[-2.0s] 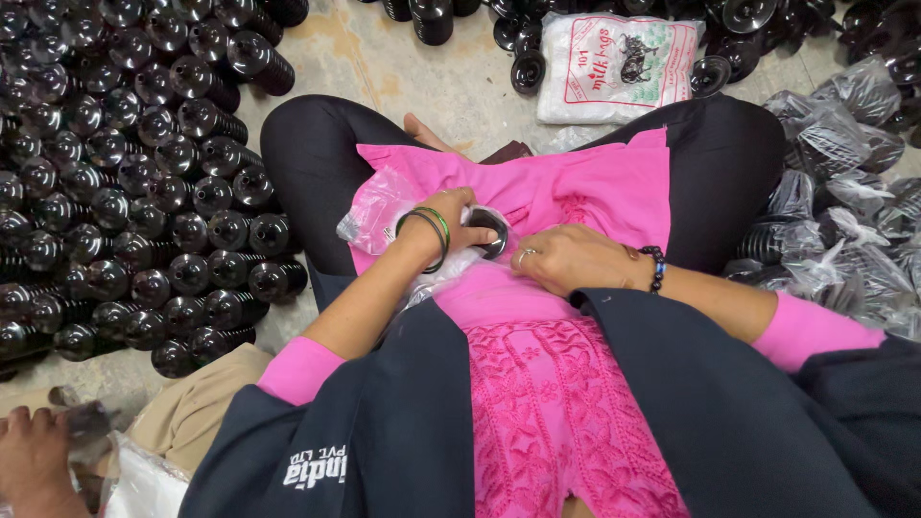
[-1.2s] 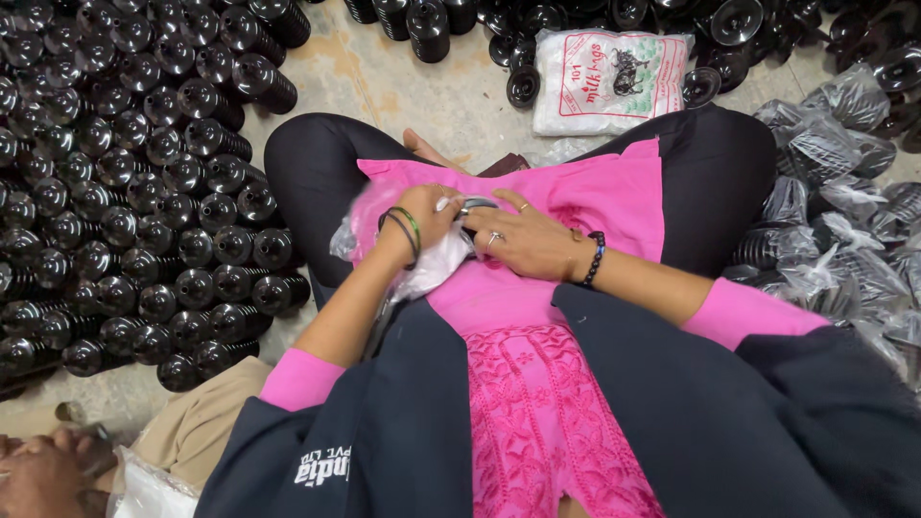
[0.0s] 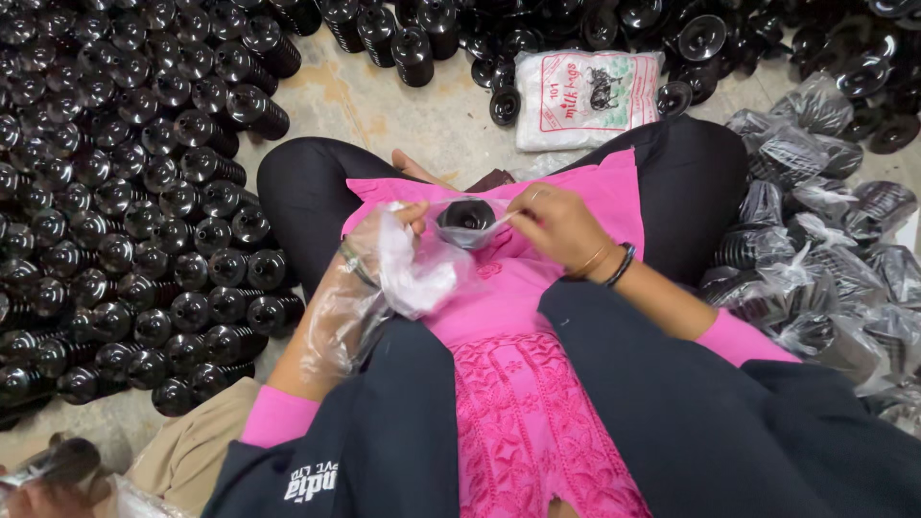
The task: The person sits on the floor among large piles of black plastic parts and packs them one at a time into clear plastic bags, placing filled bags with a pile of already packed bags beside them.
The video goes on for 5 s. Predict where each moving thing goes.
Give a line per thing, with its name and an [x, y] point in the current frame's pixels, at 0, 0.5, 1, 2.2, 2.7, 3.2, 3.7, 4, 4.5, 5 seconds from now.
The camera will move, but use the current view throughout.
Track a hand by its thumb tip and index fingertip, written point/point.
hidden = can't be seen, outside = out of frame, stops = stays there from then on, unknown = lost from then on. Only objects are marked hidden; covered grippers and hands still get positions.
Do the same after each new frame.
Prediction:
bunch of clear plastic bags: [412, 273] [450, 279] [449, 268] [444, 267] [428, 249] [455, 262] [443, 253] [446, 250] [399, 233] [415, 250]
stack of black plastic parts: [468, 220] [486, 225] [479, 215] [468, 201] [471, 206] [461, 200] [459, 187] [455, 191] [463, 204] [458, 202]
clear plastic bag: [468, 226] [483, 226] [476, 215] [467, 201] [470, 206] [461, 199] [460, 191] [459, 194] stops
left hand: [428, 212]/[425, 224] [471, 229]/[466, 227] [471, 221]/[459, 219] [461, 214]/[448, 215] [465, 215]/[458, 210] [456, 205]/[451, 207] [459, 201]/[446, 205] [459, 211]/[452, 205] [440, 199]/[440, 195] [448, 186]/[435, 193]
right hand: [512, 218]/[512, 211] [488, 215]/[486, 209] [477, 204]/[473, 197] [476, 221]/[480, 213] [479, 212]/[478, 206] [470, 208]/[471, 197] [486, 196]/[495, 195] [485, 195]/[493, 198] [481, 193]/[483, 193] [477, 189]/[480, 190]

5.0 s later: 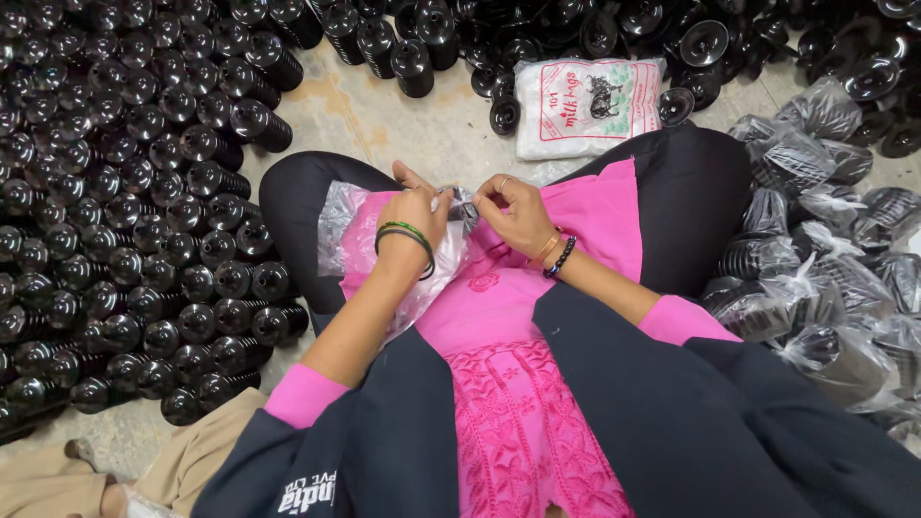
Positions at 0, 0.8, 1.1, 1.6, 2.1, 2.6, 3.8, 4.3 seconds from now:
bunch of clear plastic bags: [417, 259] [426, 257] [438, 263] [404, 273] [410, 281] [393, 265] [451, 272] [455, 272]
stack of black plastic parts: [459, 211] [443, 177] [451, 209] [424, 232] [426, 236] [435, 226] [475, 232] [484, 233]
clear plastic bag: [459, 210] [445, 181] [451, 211] [419, 231] [423, 234] [433, 225] [471, 229] [480, 229]
left hand: [450, 196]/[437, 203] [447, 199]/[440, 197] [442, 194]/[432, 196] [396, 207]/[390, 212] [421, 220]/[400, 238] [419, 232]/[415, 229] [457, 216]/[462, 218] [469, 226]/[469, 221]
right hand: [478, 198]/[481, 200] [472, 204]/[476, 201] [466, 217]/[462, 211] [431, 233]/[428, 227] [432, 236]/[432, 231] [444, 224]/[448, 222] [470, 213]/[468, 210] [477, 209]/[476, 217]

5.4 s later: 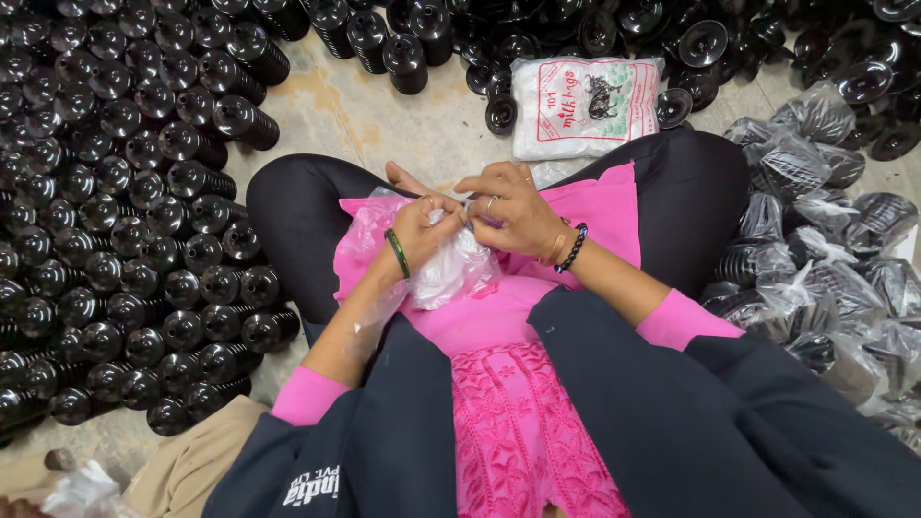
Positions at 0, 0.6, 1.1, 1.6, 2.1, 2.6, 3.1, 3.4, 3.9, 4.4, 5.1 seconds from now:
bunch of clear plastic bags: [449, 268] [441, 255] [452, 259] [450, 266] [448, 265] [452, 266] [450, 264] [454, 264] [421, 248] [399, 235] [417, 265]
stack of black plastic parts: [472, 213] [474, 218] [478, 223] [478, 232] [481, 233] [484, 232] [488, 227] [490, 223] [504, 184] [847, 264] hidden
clear plastic bag: [471, 211] [474, 218] [478, 221] [477, 229] [480, 230] [483, 229] [488, 224] [490, 221] [503, 181] [847, 264] hidden
left hand: [460, 217]/[462, 216] [474, 215]/[474, 203] [472, 218]/[471, 210] [465, 214]/[469, 215] [466, 219]/[471, 214] [472, 215]/[477, 213] [478, 223]/[471, 221] [475, 217]/[477, 209] [389, 162]/[407, 149] [367, 127]/[391, 126] [417, 172]/[438, 173]
right hand: [476, 221]/[475, 214] [486, 211]/[488, 206] [486, 215]/[485, 207] [480, 218]/[480, 210] [478, 221]/[482, 213] [485, 216]/[489, 213] [501, 219]/[502, 213] [497, 215]/[498, 199] [513, 178]/[520, 142] [825, 284]/[832, 223] [375, 65]/[384, 14]

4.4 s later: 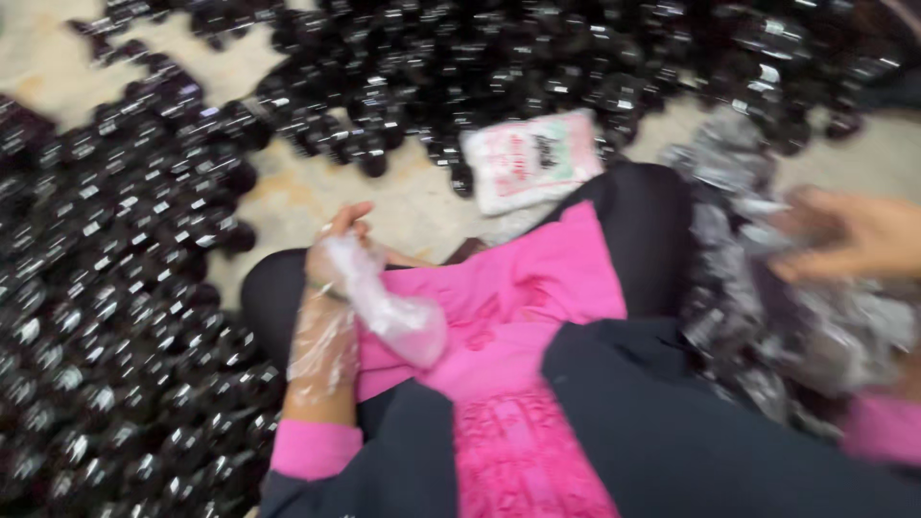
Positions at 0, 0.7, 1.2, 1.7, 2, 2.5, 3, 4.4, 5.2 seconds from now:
bunch of clear plastic bags: [389, 307] [414, 332] [419, 331] [472, 328] [468, 319] [471, 341] [469, 350] [419, 310] [423, 251]
stack of black plastic parts: [337, 141] [331, 136] [395, 208] [398, 219] [398, 219] [398, 219] [398, 219] [410, 232] hidden
stack of black plastic parts: [368, 155] [370, 156] [435, 214] [446, 217] [446, 217] [446, 217] [446, 217] [449, 215] [451, 173]
stack of black plastic parts: [389, 129] [389, 129] [389, 129] [403, 171] [408, 161] stops
white printed milk bags packet: [532, 160] [532, 160] [532, 160] [532, 160] [532, 160] [540, 142] stops
left hand: [342, 213]/[364, 207] [397, 245]/[416, 241] [393, 244]/[414, 242] [486, 282]/[477, 281] [471, 271]/[454, 273] [469, 284]/[438, 273] [479, 290]/[447, 279] [419, 257]/[391, 236] [378, 196]/[361, 172]
right hand: [786, 269]/[774, 215] [340, 157]/[341, 113] [410, 239]/[397, 191] [413, 199]/[396, 166] [463, 189]/[436, 162] [445, 127]/[445, 102] [470, 46]/[472, 48] [458, 239]/[453, 186] [430, 238]/[413, 226]

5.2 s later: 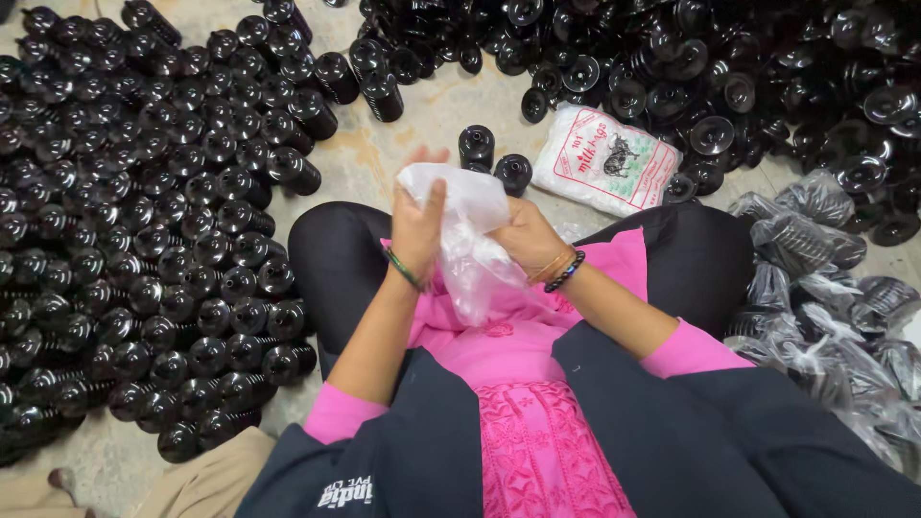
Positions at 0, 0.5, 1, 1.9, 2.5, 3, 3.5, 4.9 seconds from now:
bunch of clear plastic bags: [463, 237] [475, 249] [473, 263] [423, 334] [446, 240] [467, 250] [429, 282] [462, 314]
stack of black plastic parts: hidden hidden [472, 184] [472, 184] [472, 184] [481, 203] [493, 258] hidden
clear plastic bag: hidden [479, 276] [478, 285] [507, 323] [475, 207] [483, 218] [492, 259] [489, 249]
left hand: [435, 174]/[426, 147] [466, 195]/[459, 200] [469, 221]/[465, 206] [461, 280]/[455, 293] [462, 167]/[453, 166] [467, 198]/[454, 204] [474, 201]/[484, 208] [489, 251]/[472, 253]
right hand: [474, 227]/[461, 211] [492, 192]/[488, 186] [501, 206]/[494, 203] [544, 280]/[546, 289] [492, 185]/[494, 198] [492, 208]/[501, 202] [489, 191]/[484, 196] [496, 271]/[486, 253]

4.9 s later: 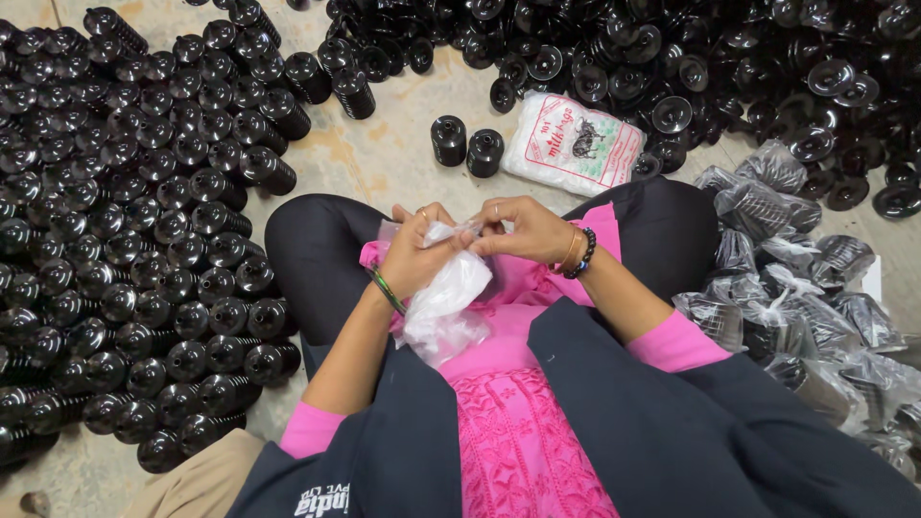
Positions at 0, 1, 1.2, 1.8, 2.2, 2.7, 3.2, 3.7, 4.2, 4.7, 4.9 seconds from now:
bunch of clear plastic bags: [446, 299] [460, 280] [459, 293] [444, 283] [444, 289] [458, 274] [457, 273] [460, 287] [457, 281] [428, 265] [448, 257]
stack of black plastic parts: hidden [461, 215] [457, 211] [457, 218] [478, 237] [468, 214] [478, 228] [468, 227] [472, 224] [755, 337] [757, 353]
clear plastic bag: [469, 233] [464, 217] [459, 217] [458, 221] [479, 236] [467, 217] [476, 229] [465, 228] [472, 226] [755, 333] [763, 359]
left hand: [469, 235]/[453, 239] [457, 239]/[454, 229] [455, 219]/[446, 218] [438, 222]/[417, 231] [470, 228]/[460, 228] [462, 223]/[449, 224] [461, 237]/[454, 223] [448, 213]/[448, 216] [460, 225]/[452, 228] [406, 191]/[422, 201] [433, 207]/[441, 210]
right hand: [477, 253]/[466, 237] [474, 229]/[479, 223] [466, 223]/[468, 207] [486, 206]/[495, 204] [480, 222]/[482, 215] [473, 227]/[475, 224] [477, 229]/[473, 224] [471, 225]/[468, 214] [477, 262]/[464, 214] [736, 303]/[764, 263] [746, 311]/[781, 266]

